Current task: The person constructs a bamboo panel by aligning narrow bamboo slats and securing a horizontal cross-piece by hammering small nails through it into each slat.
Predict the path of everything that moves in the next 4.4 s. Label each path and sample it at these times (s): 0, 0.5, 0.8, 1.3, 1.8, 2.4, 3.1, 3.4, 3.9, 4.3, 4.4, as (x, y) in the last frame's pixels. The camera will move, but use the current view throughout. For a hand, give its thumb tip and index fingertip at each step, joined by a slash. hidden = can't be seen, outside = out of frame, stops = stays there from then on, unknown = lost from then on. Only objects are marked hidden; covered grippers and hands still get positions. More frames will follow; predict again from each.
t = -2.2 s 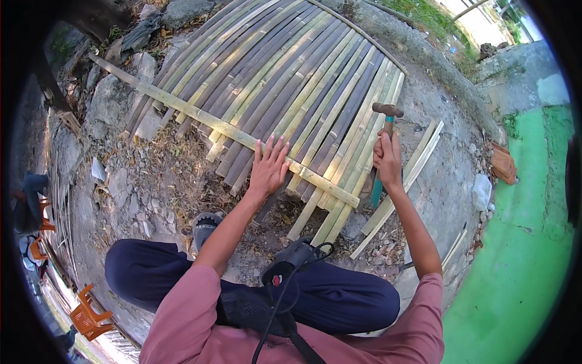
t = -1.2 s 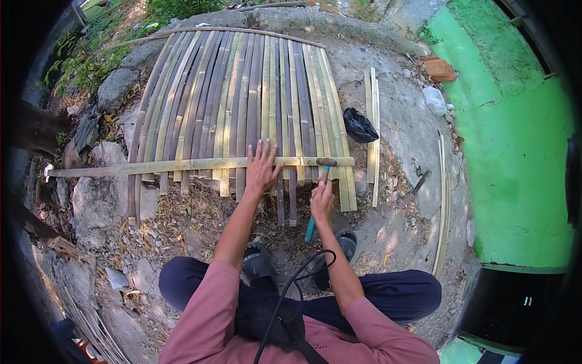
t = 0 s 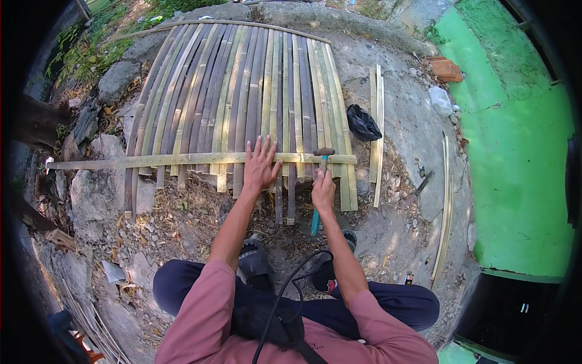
hammer with teal handle: (320, 187) (325, 192) (332, 180) (337, 175) (338, 165) (335, 171) (334, 169) (338, 153) (333, 166) (336, 170) (339, 174)
right hand: (321, 171)/(323, 170) (331, 174)/(327, 173) (328, 174)/(330, 168) (330, 179)/(329, 170) (327, 167)/(331, 162) (326, 176)/(327, 169) (326, 168)/(328, 162) (329, 155)/(332, 151) (325, 165)/(329, 161) (329, 170)/(330, 165) (329, 176)/(330, 170)

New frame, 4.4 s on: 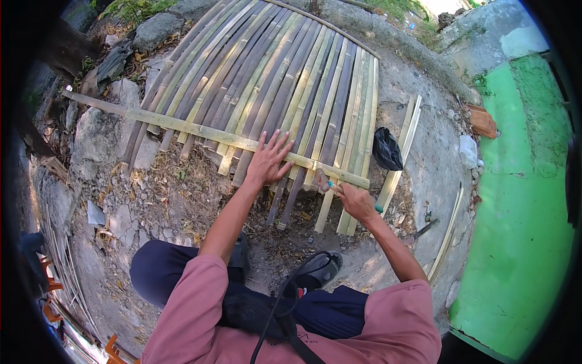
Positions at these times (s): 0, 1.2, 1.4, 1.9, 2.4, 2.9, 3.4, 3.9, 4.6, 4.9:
hammer with teal handle: (349, 195) (350, 187) (361, 177) (341, 193) (340, 193) (354, 187) (334, 201) (329, 201) (324, 202) (323, 201)
right hand: (338, 192)/(341, 187) (344, 185)/(348, 180) (352, 175)/(356, 172) (336, 183)/(340, 182) (336, 189)/(341, 187) (359, 167)/(351, 168) (345, 188)/(339, 183) (335, 187)/(333, 184) (333, 185)/(327, 189) (328, 184)/(329, 189)

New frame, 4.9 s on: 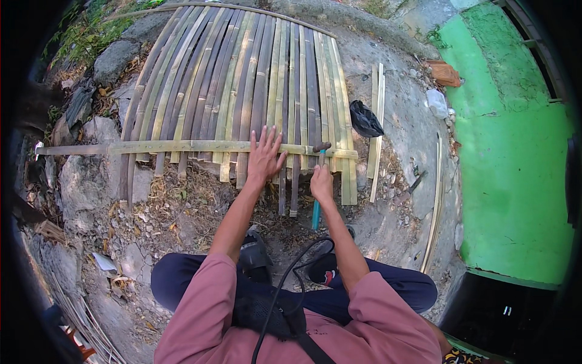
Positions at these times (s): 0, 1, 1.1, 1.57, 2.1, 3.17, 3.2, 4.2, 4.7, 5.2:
hammer with teal handle: (319, 182) (328, 183) (326, 180) (328, 178) (322, 172) (390, 181) (388, 183) (351, 200) stops
right hand: (320, 165)/(322, 169) (323, 161)/(327, 165) (321, 161)/(325, 165) (321, 162)/(325, 166) (321, 155)/(317, 162) (386, 178)/(391, 177) (381, 180)/(386, 179) (342, 187)/(349, 190) stops

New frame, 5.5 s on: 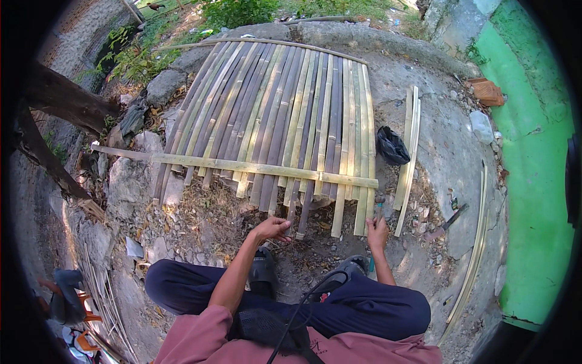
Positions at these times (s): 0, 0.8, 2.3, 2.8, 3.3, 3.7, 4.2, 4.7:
hammer with teal handle: (376, 233) (376, 232) (376, 234) (375, 234) (377, 234) (377, 235) (380, 233) (395, 224)
left hand: (291, 222)/(292, 226) (288, 203)/(293, 204) (300, 201)/(293, 199) (322, 209)/(306, 182) (317, 199)/(309, 173) unknown
right hand: (368, 219)/(375, 223) (368, 219)/(375, 222) (368, 218)/(375, 221) (368, 219)/(375, 222) (369, 219)/(376, 222) (369, 220)/(376, 223) (371, 219)/(380, 220) (384, 211)/(394, 212)

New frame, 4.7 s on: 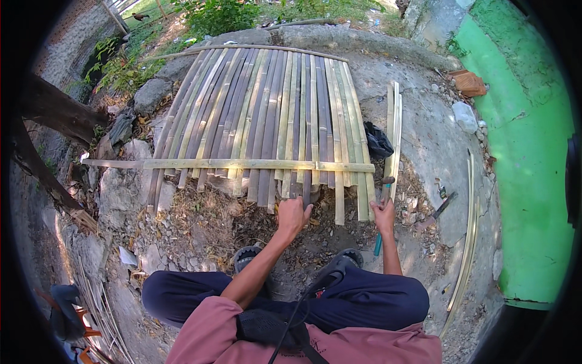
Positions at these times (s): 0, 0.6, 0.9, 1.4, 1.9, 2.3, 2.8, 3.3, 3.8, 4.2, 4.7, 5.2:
hammer with teal handle: (383, 214) (376, 219) (377, 218) (397, 222) stops
small nail: hidden hidden hidden hidden hidden hidden hidden hidden hidden (387, 134) (353, 155) (318, 160)
left hand: (312, 206)/(299, 209) (311, 209)/(299, 212) (308, 199)/(299, 193) (310, 200)/(300, 178) (310, 200)/(301, 179) unknown
right hand: (371, 203)/(381, 203) (365, 209)/(373, 209) (365, 208)/(374, 210) (390, 215)/(396, 213) (401, 163)/(400, 159) (382, 147)/(378, 143) (372, 149)/(369, 139) (374, 145)/(374, 143) (378, 137)/(377, 136) (386, 132)/(387, 128) (354, 156)/(353, 149) (318, 160)/(318, 157)

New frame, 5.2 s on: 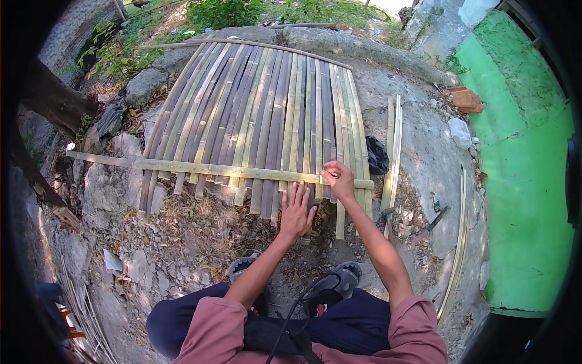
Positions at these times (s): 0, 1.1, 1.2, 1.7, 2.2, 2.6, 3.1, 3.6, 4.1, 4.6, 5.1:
small nail: (323, 170) (312, 175) stops
left hand: (314, 207)/(306, 188) (310, 188)/(306, 174) (310, 182)/(305, 168) (316, 179)/(309, 174) (311, 176)/(311, 169) (306, 177)/(309, 166) (313, 182)/(311, 168) (318, 179)/(312, 170) stops
right hand: (323, 170)/(322, 167) (315, 175)/(314, 172) (315, 175)/(313, 172) (314, 178)/(313, 175) (315, 176)/(317, 173) stops

